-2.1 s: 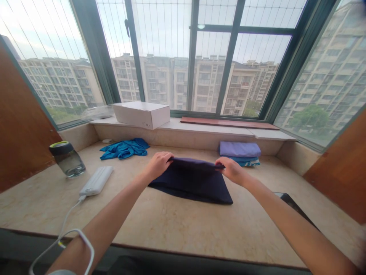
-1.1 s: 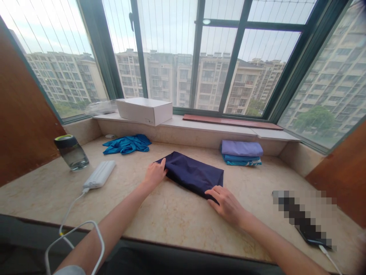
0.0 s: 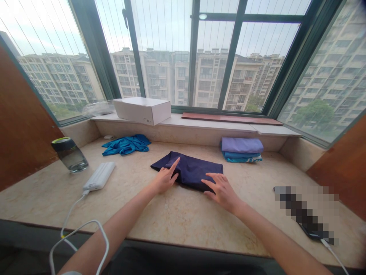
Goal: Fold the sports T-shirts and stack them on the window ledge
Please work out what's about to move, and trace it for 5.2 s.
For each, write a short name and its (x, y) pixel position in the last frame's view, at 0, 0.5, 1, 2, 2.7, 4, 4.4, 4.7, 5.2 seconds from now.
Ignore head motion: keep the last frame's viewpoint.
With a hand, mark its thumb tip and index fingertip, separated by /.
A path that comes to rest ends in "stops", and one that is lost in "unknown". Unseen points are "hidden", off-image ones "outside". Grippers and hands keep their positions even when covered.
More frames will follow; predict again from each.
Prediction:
navy T-shirt: (190, 170) (190, 171) (192, 171) (201, 172) (199, 175) (200, 209) (197, 193) (196, 193) (196, 190)
left hand: (177, 174)/(178, 158) (176, 178)/(183, 168) (169, 169)/(172, 161) unknown
right hand: (206, 191)/(202, 182) (204, 179)/(200, 178) (209, 192)/(200, 189) (191, 186)/(187, 183) (194, 197)/(191, 192) (235, 246)/(225, 236) (205, 172)/(204, 166) (204, 177)/(200, 173) (205, 198)/(198, 192)

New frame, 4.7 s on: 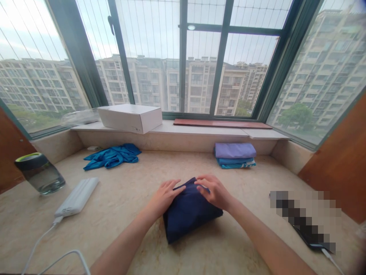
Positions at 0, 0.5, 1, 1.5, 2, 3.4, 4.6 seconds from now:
navy T-shirt: (190, 210) (191, 207) (198, 198) (194, 196) (201, 172) (204, 160) (204, 160)
bright blue sports T-shirt: (113, 156) (113, 156) (113, 156) (113, 156) (113, 156) (125, 178) (167, 234)
left hand: (173, 193)/(185, 189) (182, 219)/(192, 199) (187, 193)/(187, 197) (188, 195)/(188, 187) (176, 185)/(178, 185) unknown
right hand: (198, 190)/(194, 186) (201, 215)/(193, 208) (220, 174)/(209, 175) (206, 188)/(205, 179) (195, 175)/(197, 166) (171, 162)/(167, 159) (204, 246)/(194, 221)

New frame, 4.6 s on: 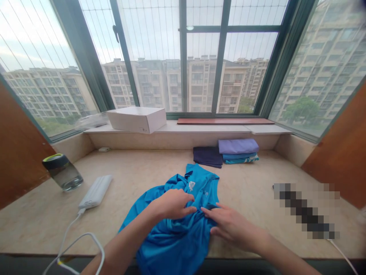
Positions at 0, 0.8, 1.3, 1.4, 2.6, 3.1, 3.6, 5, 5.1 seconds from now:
bright blue sports T-shirt: (178, 218) (191, 216) (189, 212) (190, 211) (180, 187) (175, 190) (191, 191) (189, 201) (187, 204)
left hand: (195, 207)/(194, 204) (172, 186)/(167, 190) (166, 181)/(169, 181) (166, 181)/(168, 183) (170, 200)/(172, 203) (170, 223)/(177, 222) (167, 218)/(175, 208) (147, 211)/(147, 220) (153, 210)/(153, 218)
right hand: (212, 229)/(201, 209) (238, 200)/(233, 195) (221, 209)/(215, 197) (222, 208)/(216, 196) (183, 210)/(178, 211) (192, 210)/(186, 197) (225, 185)/(216, 179) unknown

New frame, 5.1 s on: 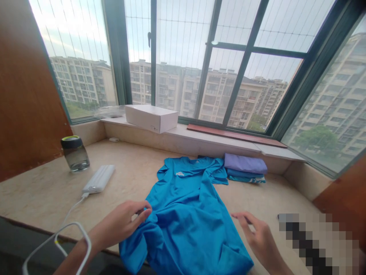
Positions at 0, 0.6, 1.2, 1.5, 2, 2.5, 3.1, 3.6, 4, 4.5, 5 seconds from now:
bright blue sports T-shirt: (186, 212) (191, 209) (195, 216) (195, 219) (196, 222) (196, 223) (190, 222) (190, 226) (193, 225) (192, 224) (192, 220)
left hand: (151, 209)/(149, 218) (163, 201)/(167, 192) (172, 182)/(174, 178) (159, 177)/(162, 175) (164, 182)/(163, 179) (153, 168)/(155, 170) (167, 177)/(162, 168) (143, 166)/(143, 168) (173, 167)/(175, 170) (177, 187)/(176, 178) (180, 173)/(182, 168)
right hand: (237, 218)/(230, 219) (228, 227)/(223, 222) (246, 208)/(242, 202) (250, 204)/(252, 205) (256, 198)/(257, 199) (249, 181)/(248, 180) (208, 201)/(208, 189) (209, 202)/(208, 190) (209, 202)/(208, 191) (210, 203)/(207, 193) (222, 184)/(223, 175)

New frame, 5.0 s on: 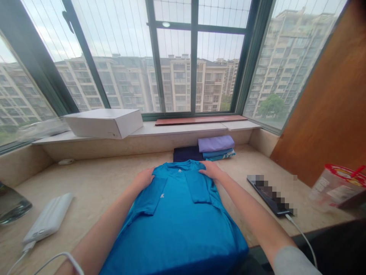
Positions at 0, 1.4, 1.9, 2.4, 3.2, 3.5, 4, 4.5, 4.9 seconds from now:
bright blue sports T-shirt: (178, 215) (171, 222) (174, 225) (173, 229) (180, 206) (180, 188) (182, 202) (183, 215) (184, 215)
left hand: (156, 175)/(158, 169) (143, 185)/(147, 183) (145, 185)/(146, 183) (144, 185)/(140, 186) (142, 147)/(143, 145) (143, 166)/(146, 162) (135, 223)/(141, 219) (143, 218)/(142, 219) (155, 198)/(157, 188)
right hand: (200, 171)/(199, 162) (203, 177)/(200, 175) (202, 184)/(202, 183) (206, 181)/(206, 180) (209, 141)/(206, 141) (211, 156)/(208, 156) (227, 198)/(220, 197) (225, 200)/(227, 202) (221, 178)/(217, 178)

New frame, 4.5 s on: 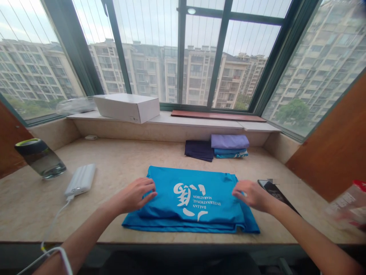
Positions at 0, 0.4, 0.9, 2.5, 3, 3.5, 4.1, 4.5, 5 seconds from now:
bright blue sports T-shirt: (192, 200) (190, 201) (183, 198) (183, 195) (187, 200) (190, 208) (189, 194) (187, 192) (189, 199)
left hand: (156, 195)/(155, 196) (166, 181)/(168, 172) (159, 182)/(159, 172) (153, 248)/(165, 233) unknown
right hand: (234, 195)/(235, 197) (230, 174)/(226, 174) (209, 185)/(207, 176) (210, 261)/(191, 225) (218, 244)/(204, 235) (228, 222)/(219, 216) (196, 179)/(195, 170) (212, 233)/(199, 206) (222, 230)/(210, 225)

